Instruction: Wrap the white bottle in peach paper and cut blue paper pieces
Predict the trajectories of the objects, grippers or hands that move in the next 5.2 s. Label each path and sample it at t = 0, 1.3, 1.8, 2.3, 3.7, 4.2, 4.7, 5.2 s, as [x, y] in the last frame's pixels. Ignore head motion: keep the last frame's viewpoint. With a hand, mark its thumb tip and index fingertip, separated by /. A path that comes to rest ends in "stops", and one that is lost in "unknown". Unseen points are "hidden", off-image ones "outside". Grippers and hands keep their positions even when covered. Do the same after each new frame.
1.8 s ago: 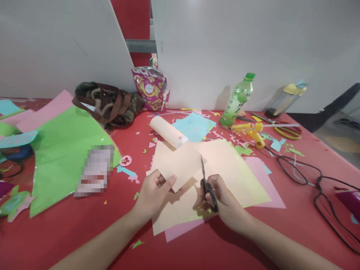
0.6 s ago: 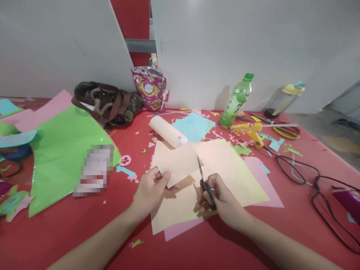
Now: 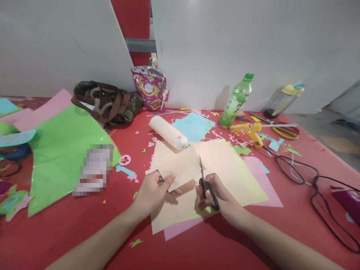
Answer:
black-handled scissors: [205, 185] [204, 184] [204, 185] [200, 189] [197, 193] stops
small peach paper piece: [180, 168] [178, 168] [175, 163] [173, 163] stops
left hand: [177, 175]/[176, 178] [176, 173]/[172, 172] [167, 165]/[164, 165] [183, 173]/[186, 175] [179, 171]/[180, 181] [185, 177]/[184, 187] [181, 175]/[183, 185] [182, 176]/[183, 187]
right hand: [206, 188]/[210, 187] [205, 188]/[211, 186] [201, 186]/[212, 186] [196, 191]/[208, 192] [195, 197]/[204, 195] [197, 200]/[202, 197] [195, 196]/[204, 196] [195, 197]/[203, 195]

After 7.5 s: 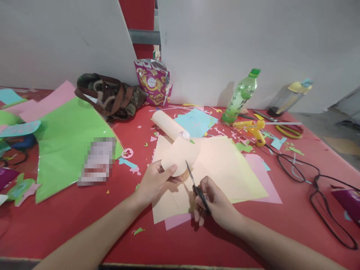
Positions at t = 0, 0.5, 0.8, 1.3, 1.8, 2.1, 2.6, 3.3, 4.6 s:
small peach paper piece: [179, 157] [180, 160] [180, 160] [180, 161] [182, 166] [181, 167] [178, 166] [181, 172] [177, 169]
left hand: [179, 164]/[178, 169] [185, 171]/[182, 174] [182, 169]/[181, 174] [178, 165]/[178, 170] [185, 171]/[182, 178] [184, 170]/[181, 176] [180, 166]/[177, 171] [184, 173]/[179, 177] [178, 167]/[176, 173]
right hand: [192, 193]/[204, 190] [195, 194]/[203, 192] [193, 193]/[204, 191] [192, 194]/[204, 191] [196, 194]/[203, 192] [194, 193]/[203, 191] [192, 193]/[204, 191] [200, 195]/[200, 195] [205, 187]/[198, 197]

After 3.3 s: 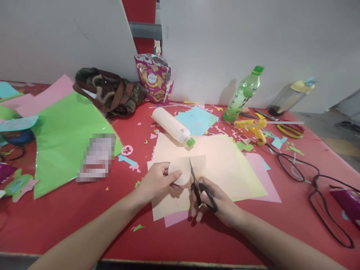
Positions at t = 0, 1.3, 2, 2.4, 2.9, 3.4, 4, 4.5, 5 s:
black-handled scissors: [198, 187] [199, 186] [200, 186] [200, 185] [199, 185] [199, 186] [205, 179] [209, 171] [204, 161]
small peach paper piece: [181, 170] [178, 167] [182, 173] [180, 171] [177, 166] [178, 172] [181, 176] [189, 181] [179, 155]
left hand: [185, 171]/[180, 175] [179, 165]/[176, 171] [184, 173]/[183, 177] [182, 170]/[181, 173] [176, 162]/[175, 165] [179, 168]/[177, 172] [181, 171]/[178, 173] [189, 180]/[186, 181] [178, 157]/[169, 149]
right hand: [201, 193]/[200, 193] [206, 185]/[198, 196] [206, 195]/[202, 192] [201, 191]/[202, 192] [199, 191]/[205, 193] [201, 194]/[203, 194] [203, 185]/[210, 184] [197, 180]/[211, 175] [199, 164]/[203, 165]

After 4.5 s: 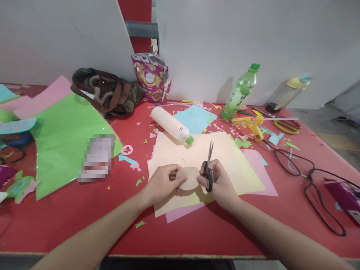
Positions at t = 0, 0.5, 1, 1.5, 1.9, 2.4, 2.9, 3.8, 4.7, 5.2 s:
black-handled scissors: [208, 168] [203, 159] [200, 162] [201, 162] [199, 166] [202, 163] [202, 163] [200, 163] stops
small peach paper piece: [188, 178] [178, 153] [188, 129] [185, 130] [186, 136] [191, 141] [192, 141] [190, 140] [188, 141] [189, 144]
left hand: [188, 177]/[186, 178] [177, 155]/[169, 147] [183, 131]/[185, 129] [181, 137]/[184, 132] [182, 143]/[186, 140] [186, 148]/[192, 143] [185, 148]/[193, 144] [183, 146]/[189, 143] [181, 142]/[190, 141] [182, 146]/[191, 145]
right hand: [197, 177]/[210, 172] [198, 161]/[202, 162] [201, 165]/[199, 164] [202, 169]/[199, 164] [197, 171]/[197, 166] [205, 167]/[199, 167] [204, 165]/[200, 166] [198, 165]/[200, 168] [199, 169]/[201, 169] [202, 169]/[200, 168]

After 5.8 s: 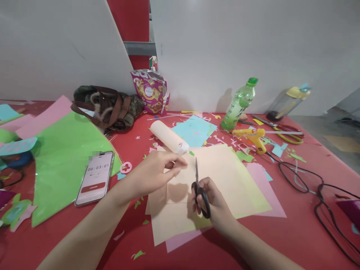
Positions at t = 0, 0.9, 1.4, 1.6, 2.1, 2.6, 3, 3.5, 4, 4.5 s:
left hand: [182, 167]/[189, 166] [179, 161]/[184, 160] [183, 166]/[187, 164] [183, 166]/[187, 164] [181, 165]/[185, 163] [179, 163]/[185, 163] [181, 168]/[188, 168] [179, 166]/[188, 167] [177, 163]/[184, 162] [178, 169]/[187, 169]

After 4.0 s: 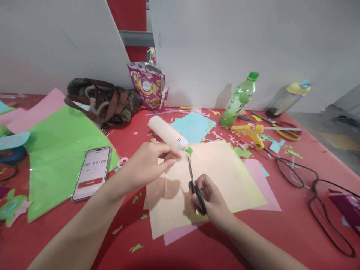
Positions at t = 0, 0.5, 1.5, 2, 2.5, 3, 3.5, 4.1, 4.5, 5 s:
black-handled scissors: [194, 186] [196, 188] [196, 188] [196, 188] [195, 189] [200, 182] [205, 178] [209, 177] [217, 173] [202, 186]
small peach paper piece: [180, 161] [182, 165] [181, 164] [180, 164] [177, 162] [179, 158] [179, 153] [189, 184] [197, 175] [192, 154]
left hand: [176, 159]/[182, 158] [176, 164]/[186, 165] [177, 161]/[184, 161] [176, 161]/[184, 161] [174, 157]/[179, 154] [171, 154]/[174, 150] [172, 149]/[170, 142] [183, 173]/[191, 163] [194, 173]/[188, 180] [192, 156]/[190, 161]
right hand: [192, 192]/[201, 190] [196, 192]/[201, 191] [197, 195]/[201, 191] [196, 195]/[202, 192] [192, 195]/[203, 193] [201, 184]/[205, 186] [206, 179]/[206, 183] [195, 183]/[210, 177] [203, 176]/[215, 173] [199, 193]/[200, 183]

